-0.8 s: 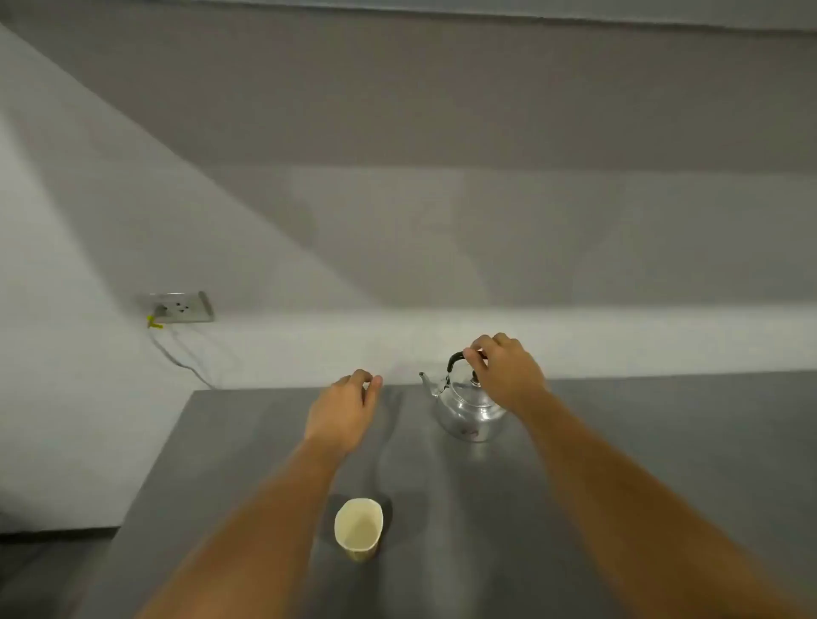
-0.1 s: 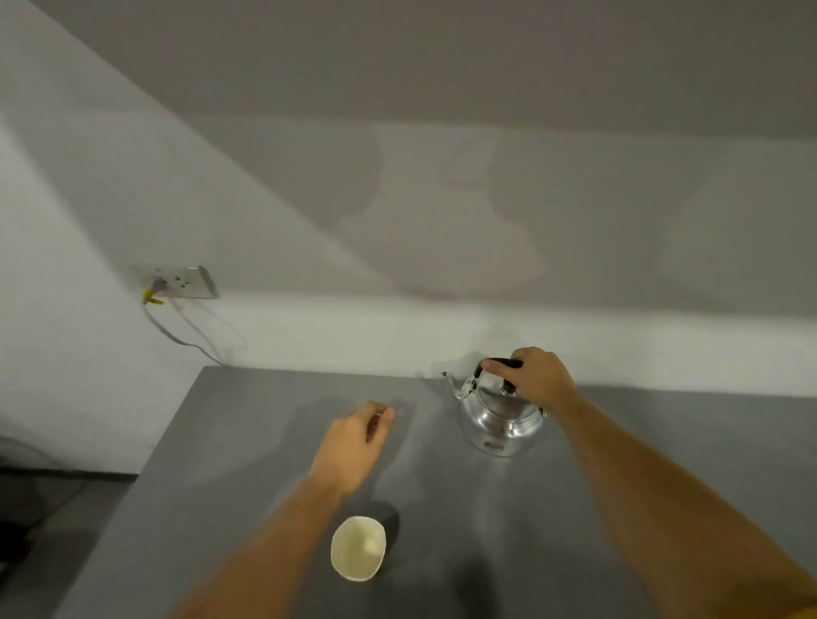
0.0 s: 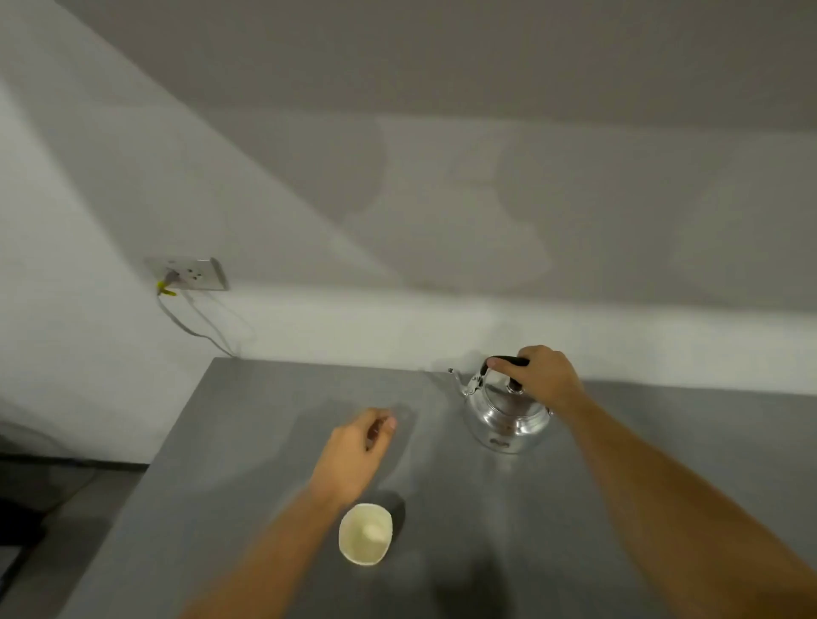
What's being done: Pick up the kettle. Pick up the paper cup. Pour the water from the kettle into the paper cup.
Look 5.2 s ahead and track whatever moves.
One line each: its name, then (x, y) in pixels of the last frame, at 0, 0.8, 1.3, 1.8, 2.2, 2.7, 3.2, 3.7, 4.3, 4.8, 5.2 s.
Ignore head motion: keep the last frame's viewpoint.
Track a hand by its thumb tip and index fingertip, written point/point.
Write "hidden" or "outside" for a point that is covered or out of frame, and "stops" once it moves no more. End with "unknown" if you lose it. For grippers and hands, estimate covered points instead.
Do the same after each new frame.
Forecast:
silver metal kettle with black handle: (507, 412) (488, 515) (471, 563) (463, 550) (465, 530) (469, 516) (477, 507) (478, 505) stops
left hand: (390, 419)/(391, 418) (388, 586)/(360, 527) (392, 557)/(369, 517) stops
right hand: (487, 358)/(522, 381) (479, 462)/(528, 487) (442, 518)/(489, 530) (407, 499)/(450, 513) (389, 496)/(427, 498) (375, 498)/(420, 495) (377, 493)/(420, 494) (378, 494)/(419, 496) (376, 494)/(416, 491) stops

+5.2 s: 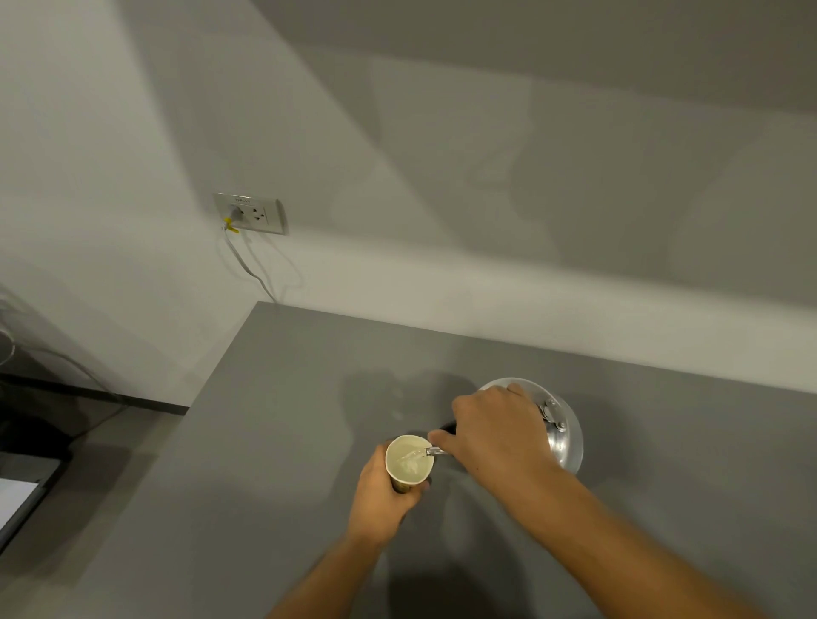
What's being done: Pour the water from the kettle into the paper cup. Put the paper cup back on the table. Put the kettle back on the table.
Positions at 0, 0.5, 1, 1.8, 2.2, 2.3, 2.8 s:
silver metal kettle with black handle: (521, 435) (523, 437) (513, 482) (558, 414) (544, 365) (541, 360) (537, 355)
cream paper cup: (410, 463) (410, 463) (409, 462) (423, 443) stops
left hand: (429, 487)/(412, 450) (431, 486)/(414, 447) (430, 489)/(409, 451) (431, 384)/(422, 373) (427, 350)/(425, 344) stops
right hand: (433, 418)/(466, 419) (435, 416)/(467, 417) (461, 424)/(509, 445) (582, 330)/(597, 377) (568, 312)/(572, 335) (564, 306)/(566, 329) (556, 301)/(559, 324)

